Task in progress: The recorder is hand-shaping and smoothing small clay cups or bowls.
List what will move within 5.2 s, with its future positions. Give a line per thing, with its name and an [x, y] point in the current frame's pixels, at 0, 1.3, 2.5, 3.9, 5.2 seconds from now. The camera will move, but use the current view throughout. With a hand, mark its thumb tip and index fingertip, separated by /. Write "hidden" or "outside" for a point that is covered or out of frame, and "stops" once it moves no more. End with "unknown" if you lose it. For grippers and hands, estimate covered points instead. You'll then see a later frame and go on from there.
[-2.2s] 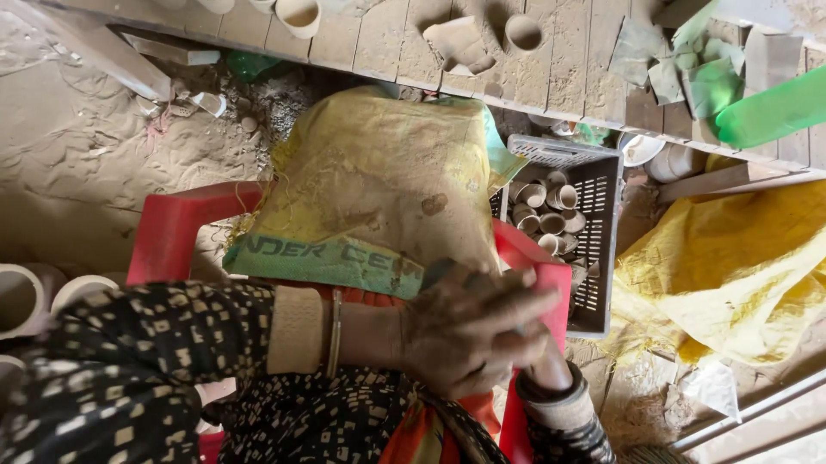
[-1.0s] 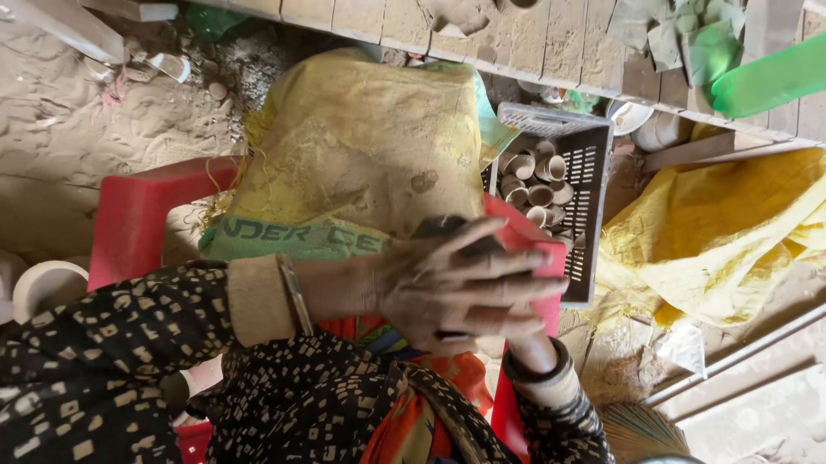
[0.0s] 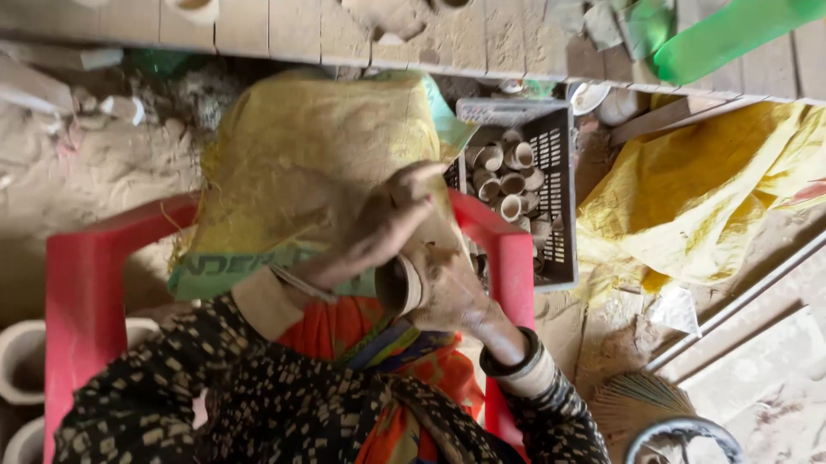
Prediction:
small clay cup: [405, 284] hidden hidden [465, 236] [464, 225]
piece of sandpaper: hidden [384, 269] [364, 241] [383, 187] [443, 248]
left hand: [429, 207]/[441, 174] [473, 319]/[477, 264] [444, 266]/[463, 228] [389, 209]/[389, 169] [459, 271]/[476, 246]
right hand: [411, 299]/[403, 250] [414, 290]/[419, 268] [436, 275]/[432, 250] [428, 258]/[452, 209] [474, 222]/[446, 208]

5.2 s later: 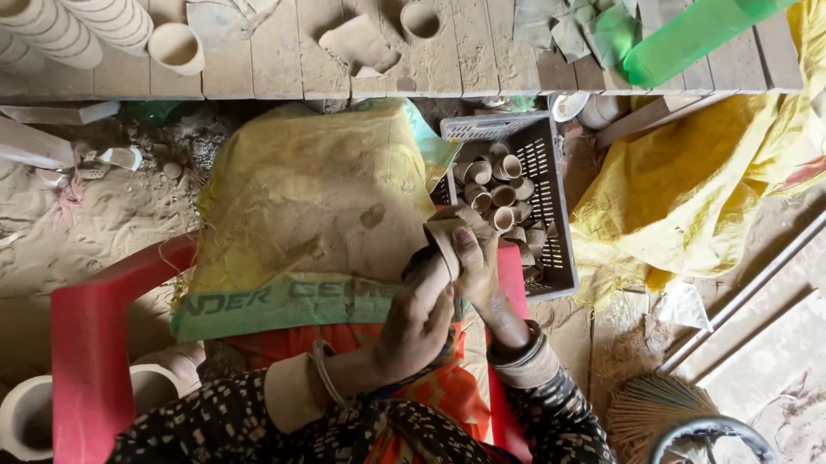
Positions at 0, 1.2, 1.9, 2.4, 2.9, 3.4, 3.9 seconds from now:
small clay cup: [448, 242] [446, 244] [473, 243] [442, 234] [446, 251] [446, 238] [432, 254]
piece of sandpaper: [427, 267] hidden [450, 265] [429, 244] [395, 236] [398, 249] [392, 234]
left hand: [445, 287]/[459, 261] [457, 273]/[453, 259] [456, 278]/[460, 271] [452, 265]/[467, 242] [427, 277]/[449, 262] [442, 273]/[448, 238] [430, 254]/[440, 231]
right hand: [456, 239]/[430, 227] [455, 222]/[436, 213] [478, 228]/[460, 218] [456, 216]/[432, 211] [456, 220]/[435, 220] [461, 216]/[447, 207] [454, 225]/[426, 228]

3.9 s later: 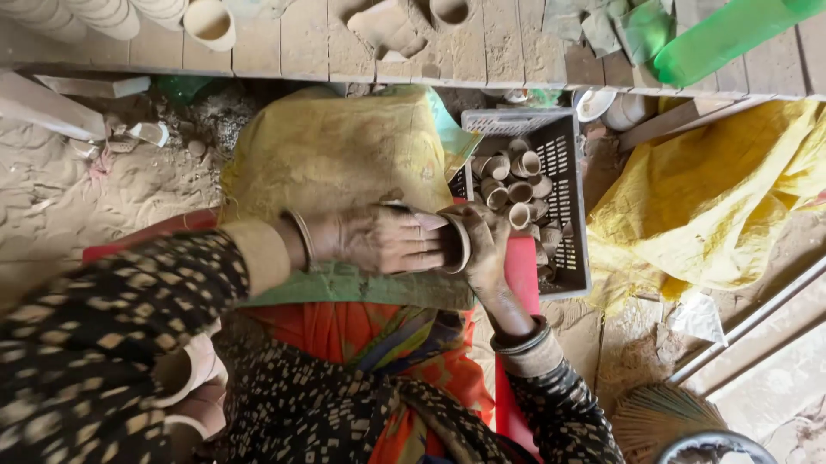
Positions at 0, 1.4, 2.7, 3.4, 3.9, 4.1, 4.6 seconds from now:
small clay cup: [453, 242] [457, 252] [453, 253] [458, 238] [458, 261] [456, 258] [460, 246]
piece of sandpaper: [416, 219] [425, 214] [413, 227] [431, 237] [411, 233] [420, 256] [426, 248]
left hand: [452, 241]/[464, 219] [425, 260]/[444, 253] [438, 275]/[454, 262] [457, 261]/[472, 243] [429, 280]/[449, 267] [443, 294]/[462, 273] [454, 267]/[465, 242]
right hand: [477, 214]/[448, 217] [464, 232]/[455, 222] [473, 217]/[443, 228] [472, 215]/[449, 218] [449, 256]/[447, 234] [476, 234]/[451, 231] [468, 234]/[456, 220]

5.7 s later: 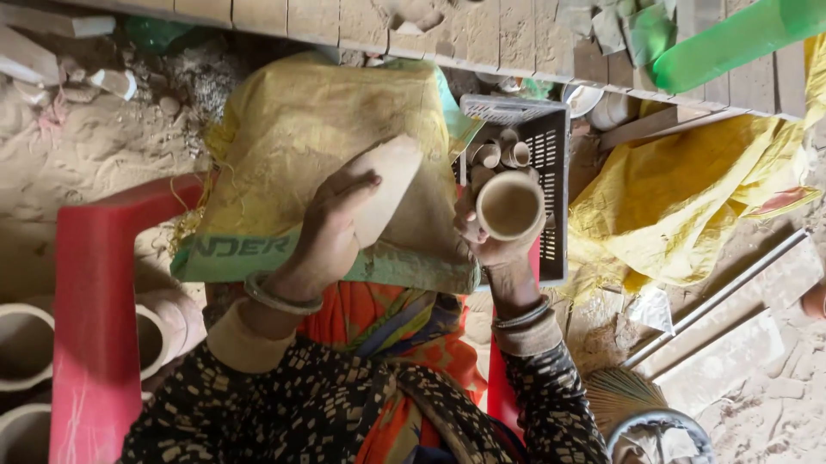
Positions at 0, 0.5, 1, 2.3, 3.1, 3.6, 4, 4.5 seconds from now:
small clay cup: [510, 208] [384, 224] [447, 194] [397, 212] [434, 185] [443, 188] [425, 191] [422, 197]
piece of sandpaper: [381, 184] [342, 187] [309, 189] hidden [302, 186] [304, 197] [342, 178] [377, 175]
left hand: [371, 195]/[377, 176] [328, 194]/[340, 167] [295, 179]/[314, 164] [344, 188]/[364, 169] [265, 178]/[290, 156] [272, 188]/[297, 163] [360, 206]/[361, 154] [422, 232]/[421, 179]
right hand: [540, 182]/[482, 183] [392, 250]/[390, 224] [429, 225]/[418, 183] [401, 231]/[409, 200] [460, 159]/[407, 172] [462, 149]/[418, 167] [453, 159]/[404, 168] [432, 168]/[412, 162]

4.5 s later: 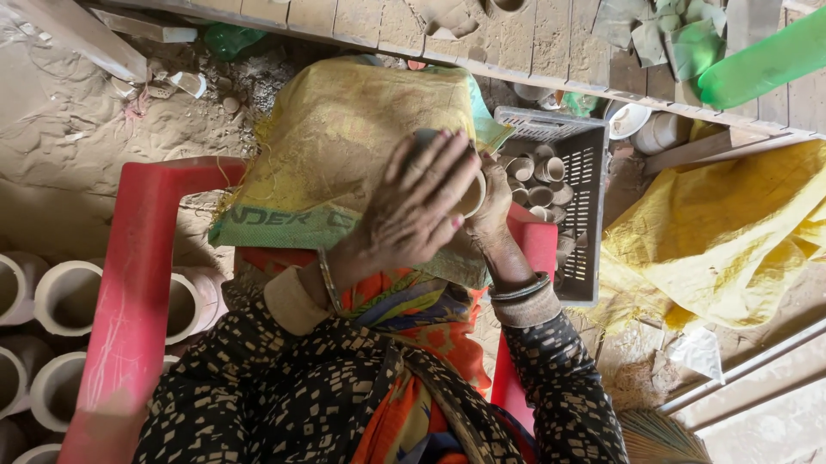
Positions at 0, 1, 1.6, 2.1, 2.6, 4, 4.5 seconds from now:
small clay cup: [470, 192] [453, 184] [473, 191] [447, 205] hidden hidden [514, 159]
piece of sandpaper: [430, 150] hidden hidden hidden [440, 173] hidden [337, 147]
left hand: [463, 213]/[470, 157] [403, 135]/[420, 94] [439, 208]/[453, 139] [441, 184]/[442, 156] [456, 203]/[474, 179] [449, 182]/[464, 157] [333, 115]/[357, 99]
right hand: [484, 165]/[466, 158] [473, 159]/[453, 161] [495, 171]/[465, 169] [446, 190]/[444, 187] [429, 203]/[429, 183] [427, 208]/[421, 208] [524, 162]/[521, 141]

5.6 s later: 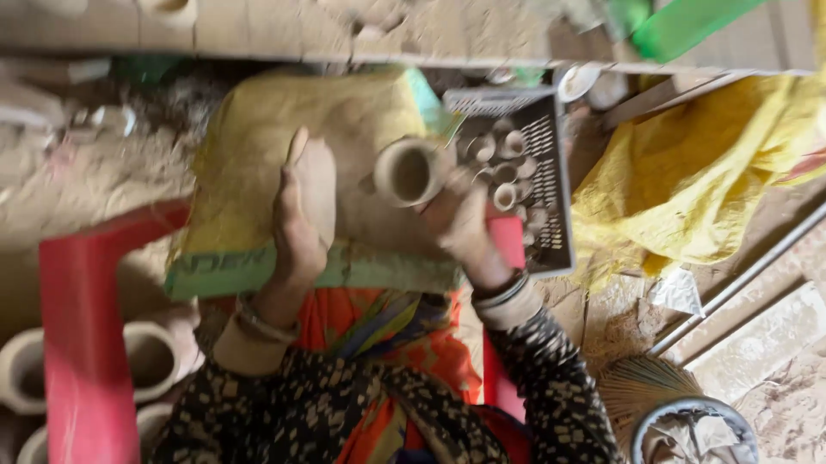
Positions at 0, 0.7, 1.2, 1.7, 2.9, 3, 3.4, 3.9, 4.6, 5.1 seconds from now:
small clay cup: [409, 173] [449, 187] [449, 191] [448, 193] [438, 207] [441, 198] [437, 189] [428, 202] [439, 201] [431, 217]
piece of sandpaper: [316, 189] [353, 175] [402, 180] [386, 150] [400, 245] [412, 237] [415, 206] [384, 209] [415, 225] [391, 231]
left hand: [289, 171]/[309, 131] [329, 190]/[349, 150] [462, 233]/[461, 179] [432, 194]/[433, 149] [419, 237]/[432, 236] [420, 231]/[432, 218] [434, 222]/[442, 216] [428, 237]/[437, 213] [450, 244]/[454, 203] [437, 261]/[445, 236]
right hand: [451, 167]/[423, 154] [479, 158]/[437, 157] [460, 173]/[436, 161] [471, 174]/[439, 168] [465, 185]/[426, 180] [468, 182]/[427, 175] [454, 173]/[428, 163] [430, 179]/[419, 176] [455, 184]/[425, 182] [445, 190]/[414, 195]

